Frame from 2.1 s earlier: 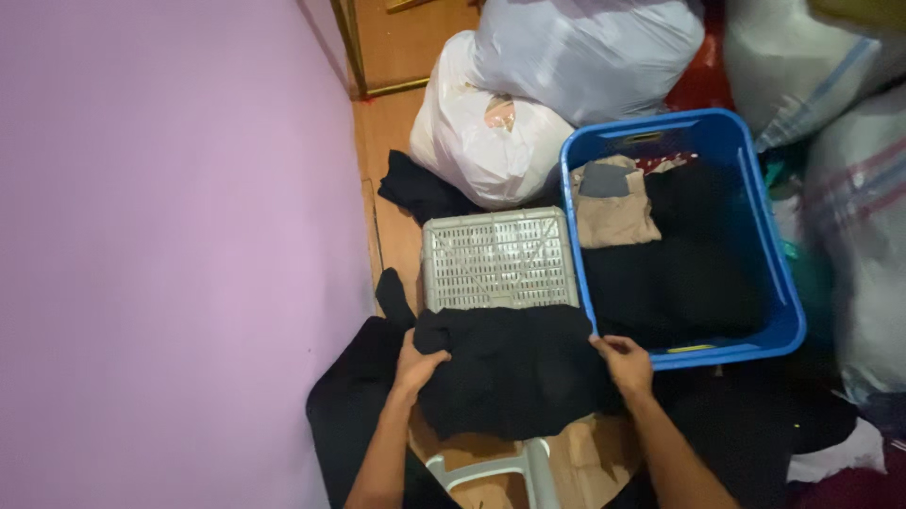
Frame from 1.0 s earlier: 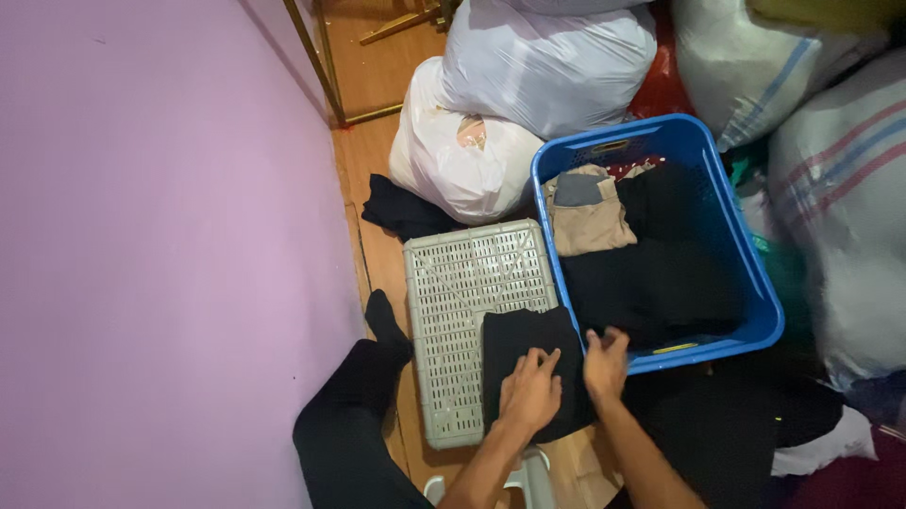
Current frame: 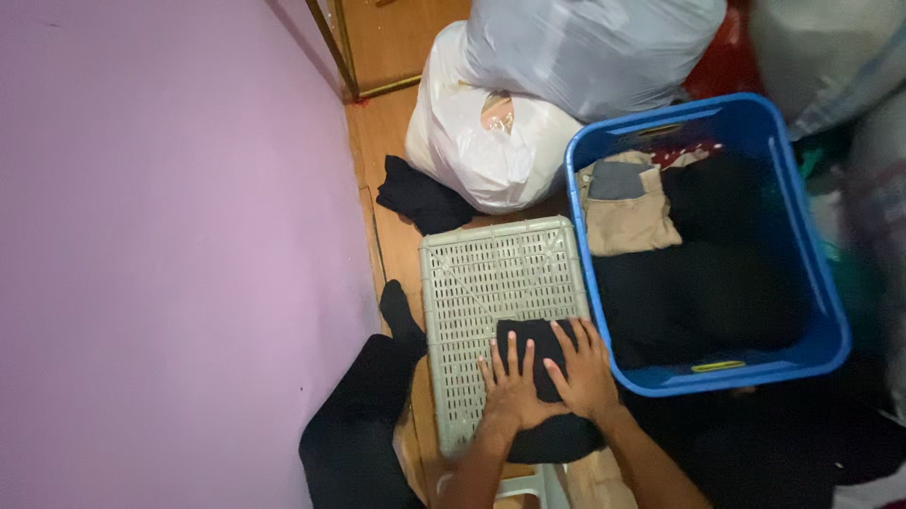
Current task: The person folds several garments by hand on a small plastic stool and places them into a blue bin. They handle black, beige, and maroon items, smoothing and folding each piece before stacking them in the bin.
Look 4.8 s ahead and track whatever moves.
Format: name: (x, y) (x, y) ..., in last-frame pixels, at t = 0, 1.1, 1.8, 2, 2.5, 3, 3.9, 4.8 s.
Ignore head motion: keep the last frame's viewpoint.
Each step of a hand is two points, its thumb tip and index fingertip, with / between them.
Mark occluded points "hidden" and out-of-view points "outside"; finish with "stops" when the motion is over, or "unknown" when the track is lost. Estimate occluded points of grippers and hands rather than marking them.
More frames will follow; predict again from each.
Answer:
black folded garment: (546, 386) (554, 504) (685, 301) (686, 218) (661, 230) (644, 228) (637, 218) (637, 218)
left hand: (571, 414)/(524, 342) (518, 452)/(507, 420) (663, 316)/(604, 261) (675, 254)/(626, 198) (625, 281)/(631, 206) (609, 277)/(616, 215) outside outside
right hand: (548, 363)/(558, 324) (579, 436)/(570, 417) (695, 281)/(724, 248) (701, 210)/(725, 180) (650, 270)/(632, 204) (630, 243)/(623, 198) outside outside

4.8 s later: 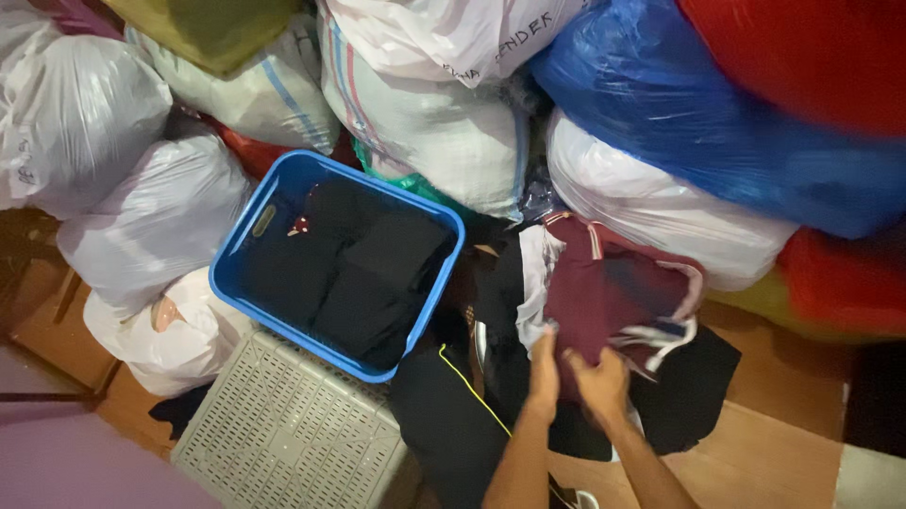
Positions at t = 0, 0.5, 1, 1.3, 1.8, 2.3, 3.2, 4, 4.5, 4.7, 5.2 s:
maroon polo shirt: (612, 300) (551, 373) (418, 402) (312, 418) outside outside outside outside outside outside outside
left hand: (549, 331)/(558, 332) (523, 355)/(533, 344) (362, 364)/(365, 355) (243, 415)/(244, 414) outside (430, 478)/(433, 483) outside/(359, 505) outside/(273, 495) outside outside outside
right hand: (569, 354)/(593, 366) (560, 360)/(545, 352) (474, 387)/(452, 374) (381, 397)/(364, 373) (201, 499)/outside (386, 462)/(343, 439) (358, 447)/(352, 444) (331, 498)/(319, 474) (316, 367)/(312, 367) (330, 329)/(311, 327) (347, 389)/(359, 364)

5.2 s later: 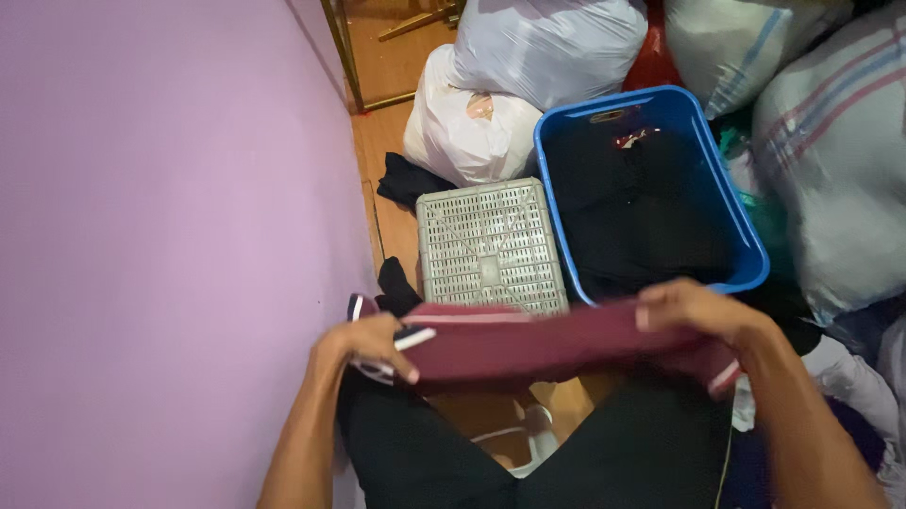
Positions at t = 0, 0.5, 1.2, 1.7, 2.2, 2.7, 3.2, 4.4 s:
maroon polo shirt: (535, 346) (513, 395) (524, 434) (507, 386) (511, 407) (508, 231) (516, 220) (501, 265)
left hand: (411, 380)/(404, 366) (455, 429)/(457, 410) (478, 477)/(480, 463) (418, 437)/(410, 413) (404, 432)/(421, 396) (376, 177)/(399, 146) (409, 307)/(412, 290) (516, 328)/(502, 315)
right hand: (636, 320)/(638, 309) (559, 436)/(521, 381) (521, 427)/(491, 394) (579, 360)/(572, 360) (610, 432)/(609, 419) (652, 116)/(641, 117) (627, 283)/(617, 277) (526, 327)/(529, 316)

